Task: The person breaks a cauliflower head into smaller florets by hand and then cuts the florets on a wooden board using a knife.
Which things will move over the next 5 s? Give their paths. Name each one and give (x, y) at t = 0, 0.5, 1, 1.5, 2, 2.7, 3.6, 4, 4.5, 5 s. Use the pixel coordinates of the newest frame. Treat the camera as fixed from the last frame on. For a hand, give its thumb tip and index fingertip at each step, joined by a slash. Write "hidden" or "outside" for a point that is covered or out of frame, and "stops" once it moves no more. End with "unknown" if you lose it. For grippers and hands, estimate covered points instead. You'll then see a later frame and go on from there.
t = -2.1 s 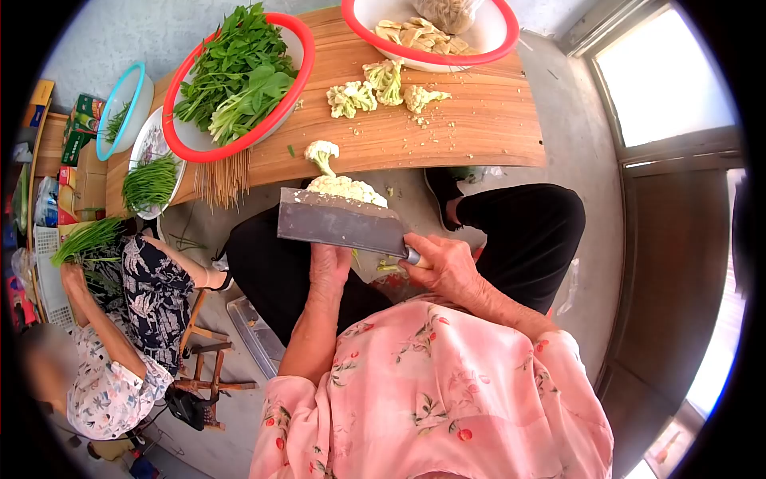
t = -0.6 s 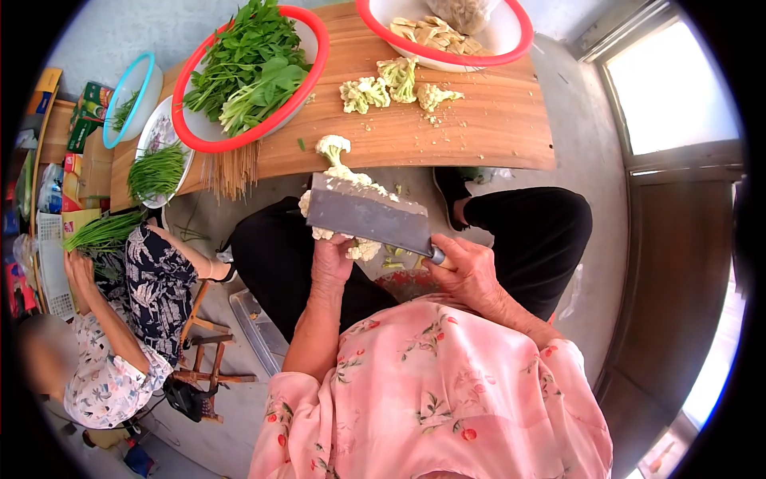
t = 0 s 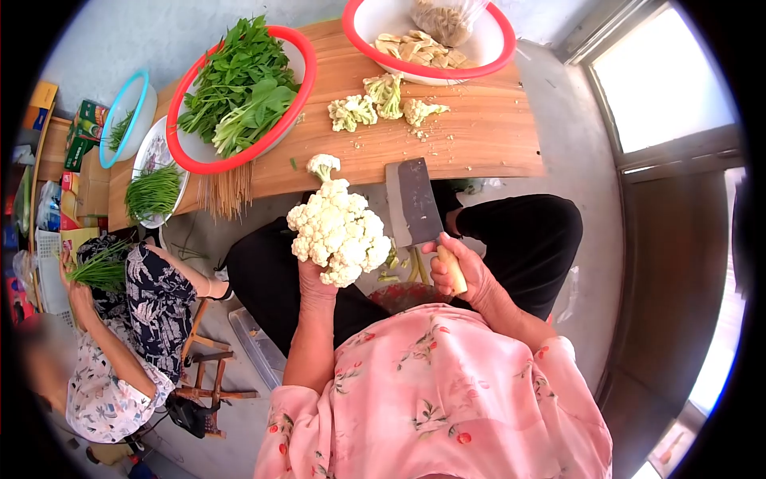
cleaver with wooden handle: (419, 216) (444, 181) (491, 139) (490, 120) stops
cauliflower head: (339, 232) (338, 225) (344, 221) (357, 224) (377, 235) stops
left hand: (308, 229)/(334, 201) (314, 232)/(329, 200) (323, 228)/(336, 201) (337, 226)/(340, 207) (348, 236)/(341, 196) (356, 236)/(364, 212) (361, 240)/(363, 227) (368, 250)/(363, 217) (389, 263)/(369, 225) (388, 257)/(378, 231)
right hand: (444, 233)/(427, 252) (453, 238)/(459, 224) (474, 180)/(487, 170) (477, 152)/(491, 145) (407, 202)/(396, 193) (392, 243)/(390, 228) (398, 247)/(398, 234) (397, 248)/(397, 235) (384, 252)/(396, 244) (384, 255)/(400, 250)

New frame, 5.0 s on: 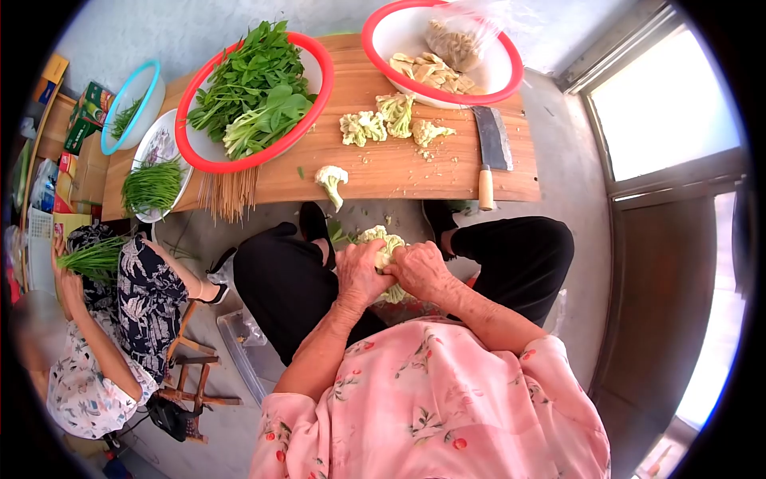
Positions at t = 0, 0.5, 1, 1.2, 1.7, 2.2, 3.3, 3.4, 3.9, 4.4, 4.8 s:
cauliflower head: (382, 254) (382, 258) (387, 256) (388, 249) (395, 265) (404, 265) (398, 243) (396, 238) (391, 229) (393, 217) (516, 200)
round white cauliflower floret with stem: (332, 182) (332, 182) (332, 182) (332, 182) (332, 182) (331, 177) (348, 152) stops
left hand: (390, 270)/(383, 244) (399, 270)/(387, 256) (399, 266)/(380, 241) (395, 252)/(371, 234) (412, 262)/(388, 237) (345, 195)/(338, 187) (386, 227)/(390, 220) (384, 228)/(382, 213) (378, 230)/(371, 203) (373, 231)/(365, 195) (504, 225)/(478, 156)
right hand: (387, 269)/(403, 264) (405, 269)/(415, 269) (411, 149)/(402, 154) (396, 187)/(396, 177) (391, 281)/(392, 246) (409, 257)/(403, 247) (402, 257)/(412, 222) (404, 256)/(417, 219) (395, 249)/(412, 212) (396, 252)/(423, 208) (517, 228)/(544, 191)

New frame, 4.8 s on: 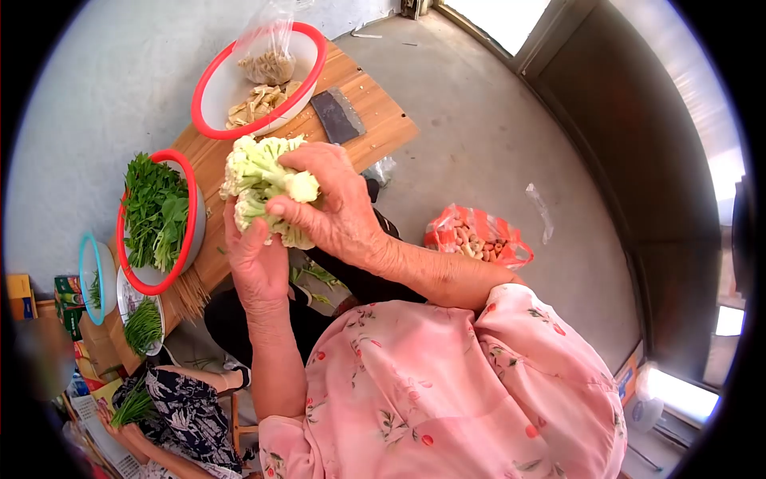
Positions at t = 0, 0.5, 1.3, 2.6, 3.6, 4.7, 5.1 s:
cauliflower head: (270, 188) (491, 185) (397, 174) (274, 224) (238, 366) (236, 352) (234, 355)
clear plastic bag with cabbage: (236, 356) (236, 356) (236, 356) (236, 356) (236, 356) (237, 363) (220, 377)
left hand: (260, 219)/(242, 176) (355, 189)/(350, 174) (332, 269)/(327, 256) (249, 364)/(243, 360) (277, 398)/(265, 398) (249, 374)/(244, 371) (225, 376)/(221, 369)
right hand: (273, 212)/(289, 159) (513, 163)/(497, 171) (399, 162)/(380, 145) (259, 181)/(250, 203) (215, 341)/(228, 358) (217, 327)/(225, 343) (215, 329)/(221, 347)

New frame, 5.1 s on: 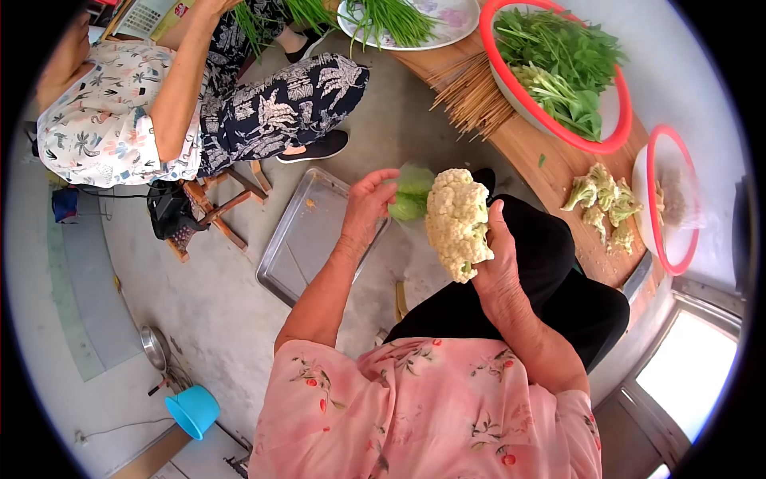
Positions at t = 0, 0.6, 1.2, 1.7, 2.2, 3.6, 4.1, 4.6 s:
cauliflower head: (458, 224) (458, 223) (416, 248) (419, 242) (403, 256) (398, 214) (390, 223) (394, 226)
clear plastic bag with cabbage: (409, 195) (400, 237) (377, 262) (373, 255) (356, 256) (371, 193) (358, 203) (363, 207)
left hand: (394, 187)/(396, 173) (373, 221)/(371, 193) (303, 275)/(298, 199) (247, 328)/(235, 208) (213, 313)/(199, 209) (315, 170)/(314, 157) (289, 188)/(289, 177) (309, 205)/(307, 196)
right hand: (501, 201)/(459, 195) (502, 205)/(468, 204) (432, 213)/(429, 233) (440, 225)/(442, 235) (457, 227)/(460, 207) (403, 241)/(417, 227) (381, 262)/(383, 248) (401, 256)/(419, 243)

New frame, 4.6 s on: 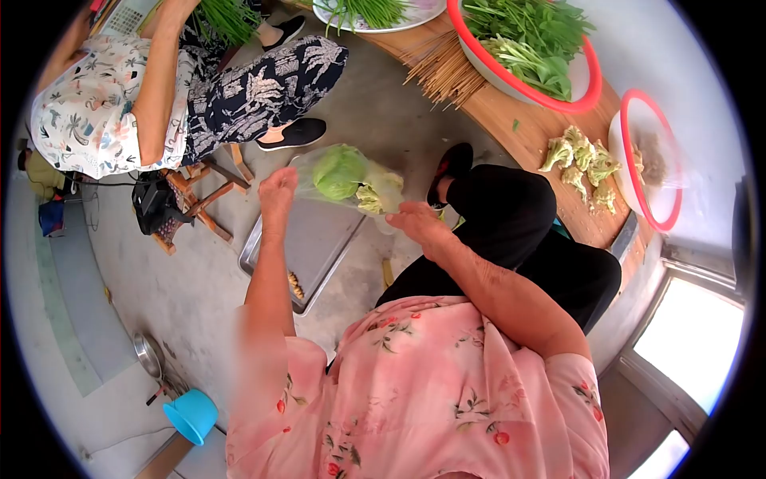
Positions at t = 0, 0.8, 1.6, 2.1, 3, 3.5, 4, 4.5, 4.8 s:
cauliflower head: (377, 193) (415, 198) hidden hidden hidden hidden hidden hidden hidden
clear plastic bag with cabbage: (346, 177) (360, 158) stops
red-rimmed basin of leafy greens: (525, 48) (525, 48) (531, 41) (544, 29) stops
round white cauliflower floret with stem: (557, 153) (557, 153) (557, 153) (557, 153) (553, 147) (566, 158) (534, 108) (552, 111) (552, 111)
left hand: (293, 178)/(291, 170) (393, 148)/(393, 131) (530, 76)/(522, 82) (521, 43)/(508, 45) (559, 128)/(544, 94) (573, 171)/(568, 139) (542, 117)/(529, 92) (580, 155)/(592, 140) (578, 136)/(579, 128)
right hand: (386, 216)/(402, 207) (558, 252)/(545, 237) (602, 221)/(596, 213) (595, 229)/(593, 216) (605, 241)/(607, 230) (606, 242)/(606, 234) (611, 221)/(621, 210) (602, 208)/(609, 196) (615, 209)/(619, 203)

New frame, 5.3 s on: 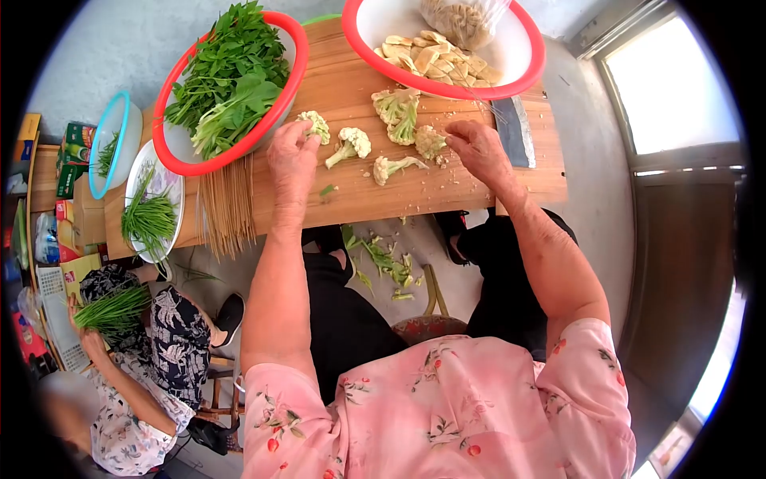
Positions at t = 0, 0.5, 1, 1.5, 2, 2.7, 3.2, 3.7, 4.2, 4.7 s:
fan-shaped cauliflower floret: (431, 143) (430, 147) (402, 151) (379, 150) (377, 146) (378, 141) (372, 141) (350, 130) stops
left hand: (316, 138)/(308, 122) (329, 159)/(322, 148) (364, 161)/(353, 132) (369, 149)/(365, 125) (368, 153)/(363, 119) (371, 159)/(362, 113) (367, 155)/(356, 115) (345, 142)/(330, 104) (347, 140)/(329, 102) (352, 150)/(328, 105)
right hand: (449, 139)/(448, 130) (447, 154)/(440, 131) (407, 157)/(400, 165) (400, 144)/(382, 158) (392, 150)/(381, 145) (394, 143)/(383, 136) (400, 131)/(383, 143) (389, 161)/(378, 145) stops

